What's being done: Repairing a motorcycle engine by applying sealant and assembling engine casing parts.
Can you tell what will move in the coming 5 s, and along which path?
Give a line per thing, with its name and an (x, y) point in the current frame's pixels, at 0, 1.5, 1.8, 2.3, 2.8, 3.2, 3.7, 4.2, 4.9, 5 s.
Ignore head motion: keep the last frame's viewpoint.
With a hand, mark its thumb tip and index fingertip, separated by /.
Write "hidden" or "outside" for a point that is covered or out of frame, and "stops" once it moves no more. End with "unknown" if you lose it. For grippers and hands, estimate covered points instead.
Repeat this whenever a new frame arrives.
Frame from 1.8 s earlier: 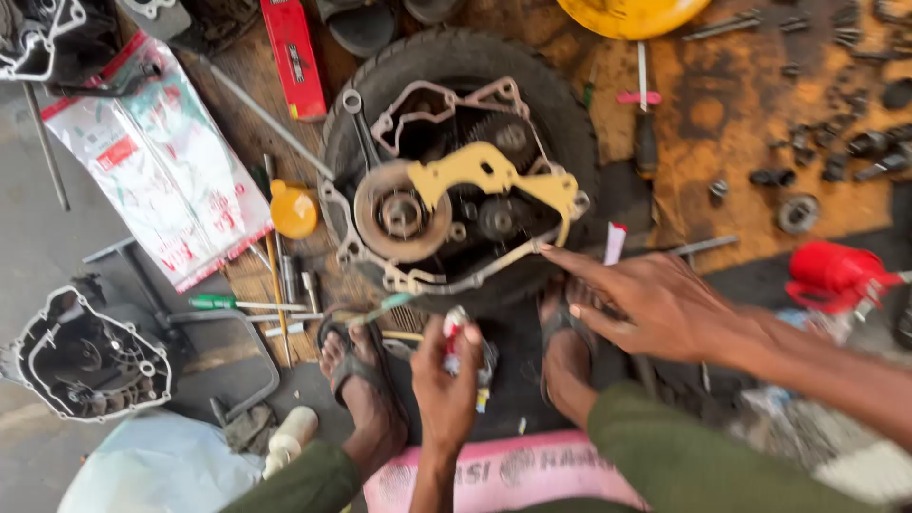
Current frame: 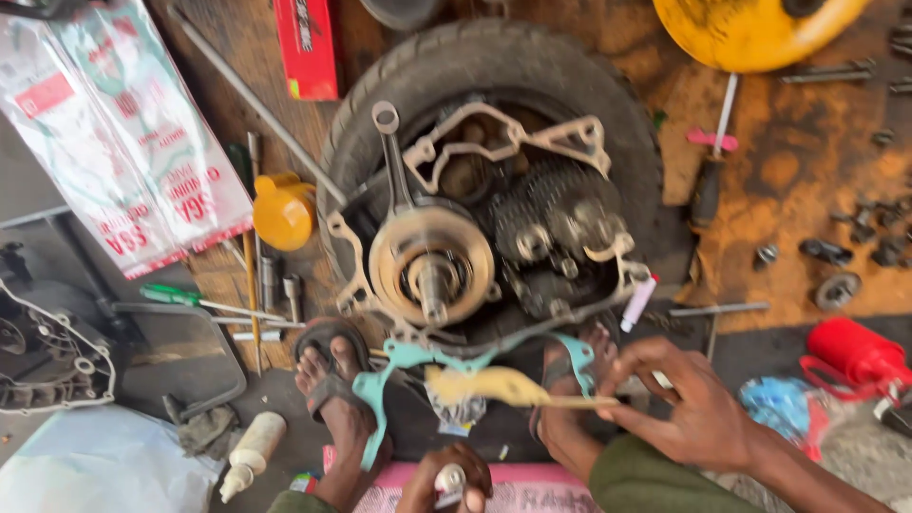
red and white sealant tube with open nozzle: (449, 487) (430, 465) (429, 463) (432, 465) (508, 437) (563, 426) (560, 420) (537, 408) (520, 407) (519, 407)
small yellow gasket: (506, 385) (551, 334) stops
left hand: (487, 505)/(475, 487) (456, 460)/(450, 457) (455, 457)/(448, 455) (457, 459)/(452, 452) (502, 442)/(532, 432) (570, 425)/(582, 448) (557, 417)/(578, 440) (529, 392)/(556, 422) (513, 385)/(540, 411) (511, 385)/(539, 410)
right hand: (609, 412)/(621, 367) (609, 361)/(613, 290) (595, 361)/(577, 303) (610, 348)/(607, 288) (620, 346)/(631, 291) (606, 422)/(593, 365) (579, 437)/(567, 403) (629, 340)/(614, 313) (672, 291)/(617, 254) (671, 294)/(618, 258)

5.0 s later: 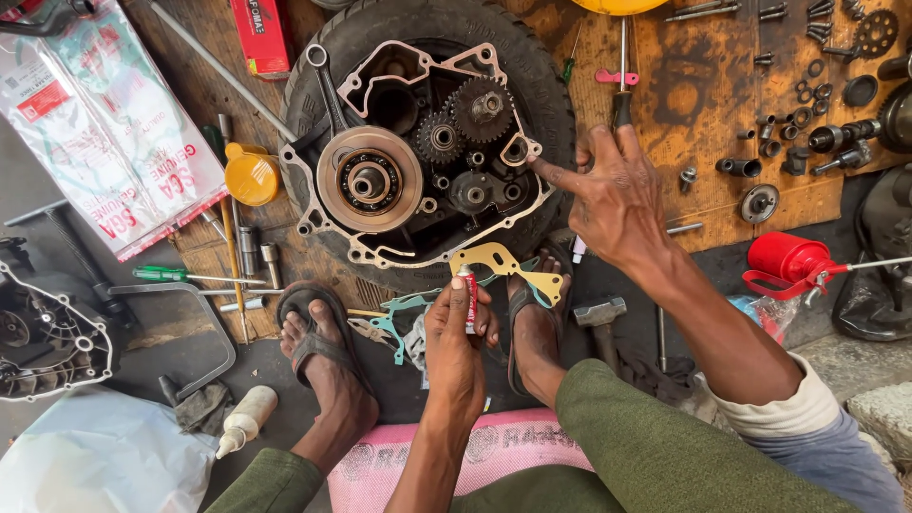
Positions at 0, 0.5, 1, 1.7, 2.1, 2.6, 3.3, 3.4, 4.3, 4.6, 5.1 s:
red and white sealant tube with open nozzle: (467, 301) (459, 300) (456, 296) (453, 294) (452, 289) (451, 289) (454, 291) (454, 291) (453, 291) (451, 295) (473, 284)
left hand: (456, 280)/(486, 303) (448, 280)/(477, 300) (444, 278)/(473, 299) (441, 275)/(469, 296) (441, 272)/(469, 292) (439, 273)/(469, 292) (441, 274)/(470, 294) (443, 273)/(471, 294) (442, 274)/(470, 297) (441, 276)/(468, 298) (475, 275)/(493, 293)
right hand: (590, 191)/(538, 165) (585, 203)/(540, 181) (588, 191)/(546, 167) (589, 153)/(543, 120) (572, 129)/(515, 88) (569, 144)/(518, 111) (575, 145)/(524, 115) (574, 152)/(524, 125) (581, 173)/(528, 126) (588, 135)/(532, 84) (551, 91)/(485, 47)

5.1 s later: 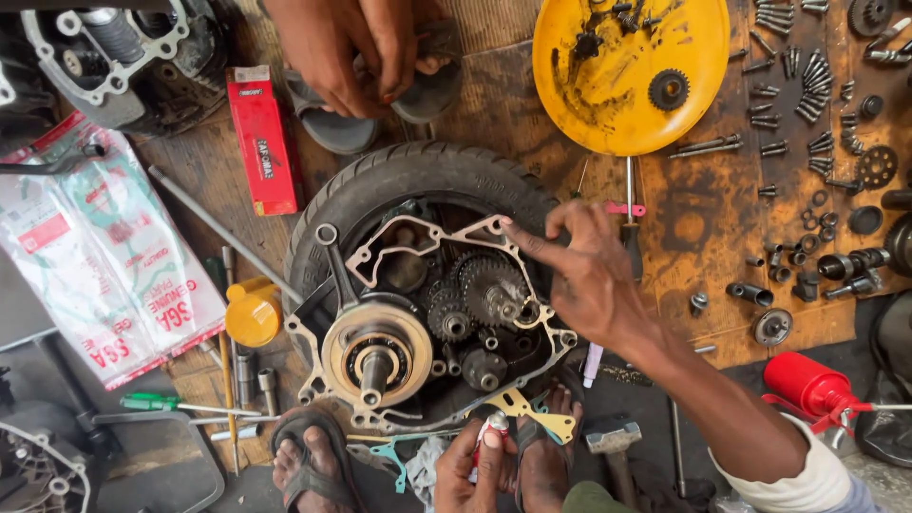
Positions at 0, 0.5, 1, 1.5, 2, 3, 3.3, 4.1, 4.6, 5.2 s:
red and white sealant tube with open nozzle: (489, 437) (489, 422) (487, 424) (488, 442) (495, 504) (472, 455) (469, 437) (465, 431) (465, 434) (462, 438)
left hand: (491, 430)/(509, 446) (495, 415)/(510, 424) (494, 414)/(509, 419) (498, 433)/(514, 435) (493, 508)/outside (467, 449)/(497, 470) (464, 431)/(493, 455) (460, 423)/(489, 445) stops
right hand: (570, 259)/(506, 227) (567, 269)/(505, 234) (561, 254)/(496, 225) (556, 252)/(510, 211) outside/(494, 458) (581, 255)/(518, 243) (578, 253)/(506, 238) (581, 272)/(523, 262) (558, 238)/(492, 230) (530, 234)/(465, 253)

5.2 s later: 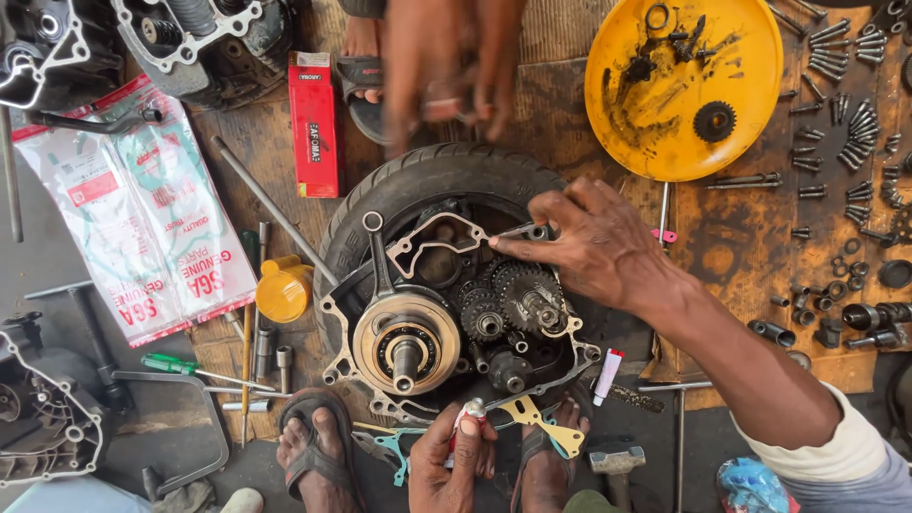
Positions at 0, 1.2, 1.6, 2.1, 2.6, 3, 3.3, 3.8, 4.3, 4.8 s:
red and white sealant tube with open nozzle: (466, 425) (468, 426) (468, 428) (467, 431) (466, 433) (461, 430) (460, 438) (429, 467) (418, 476) (421, 471)
left hand: (469, 414)/(492, 431) (471, 417)/(491, 420) (475, 418)/(493, 422) (474, 421)/(493, 429) (471, 424)/(490, 439) (466, 424)/(486, 445) (463, 432)/(484, 456) (434, 461)/(460, 473) (418, 471)/(450, 482) (423, 467)/(453, 474)
right hand: (560, 238)/(496, 248) (579, 230)/(520, 234) (564, 218)/(509, 233) (522, 217)/(452, 214) (521, 223)/(453, 226) (538, 232)/(477, 236) (502, 215)/(436, 232) (473, 234)/(416, 248) (497, 241)/(431, 236) (485, 254)/(419, 245)

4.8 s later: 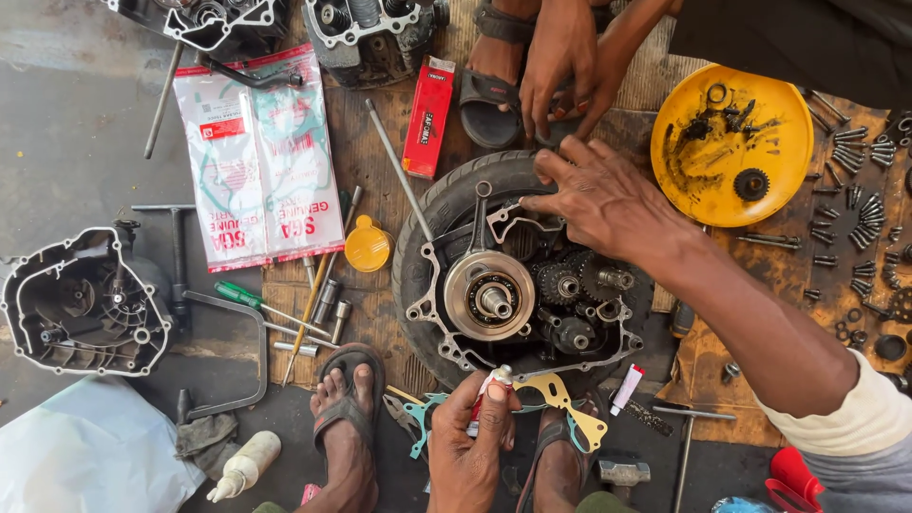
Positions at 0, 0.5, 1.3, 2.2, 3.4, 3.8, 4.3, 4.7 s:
right hand: (575, 222)/(522, 205) (550, 219)/(497, 215) (550, 218)/(492, 213) (554, 227)/(494, 221) (573, 237)/(508, 236) (575, 228)/(512, 224) (570, 237)/(529, 208) (535, 367)/(504, 301)

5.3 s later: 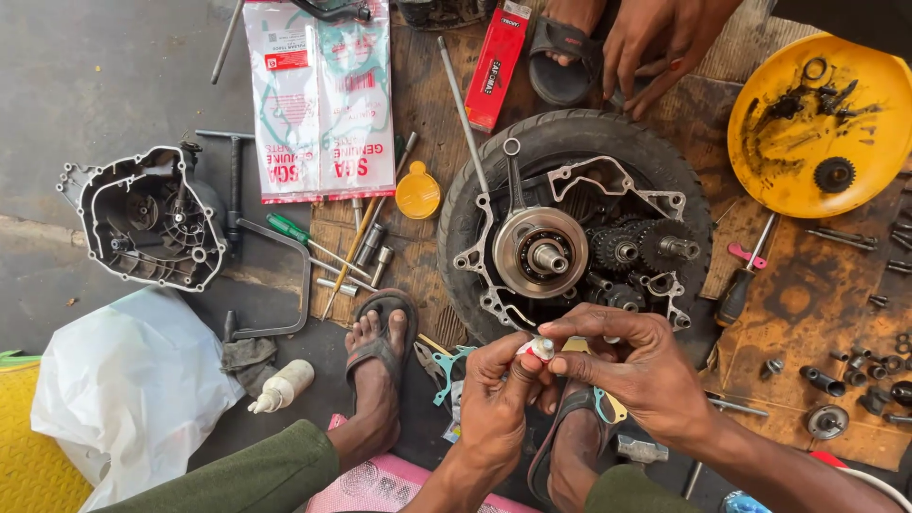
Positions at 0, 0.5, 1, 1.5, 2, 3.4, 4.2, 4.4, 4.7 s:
red and white sealant tube with open nozzle: (534, 353) (528, 344) (522, 334) (520, 330) (520, 329) (516, 324) (517, 323) (513, 323) (449, 343)
left hand: (536, 352)/(558, 367) (529, 340)/(553, 359) (520, 325)/(540, 359) (517, 320)/(538, 356) (516, 320)/(539, 355) (511, 317)/(534, 351) (511, 316)/(533, 352) (503, 316)/(526, 350) (440, 342)/(468, 369)
right hand: (558, 367)/(542, 334) (566, 357)/(544, 324) (655, 197)/(583, 180) (656, 194)/(588, 181) (666, 203)/(600, 192) (696, 199)/(620, 199) (683, 179)/(615, 179) (685, 190)/(617, 180) (613, 198)/(560, 170)

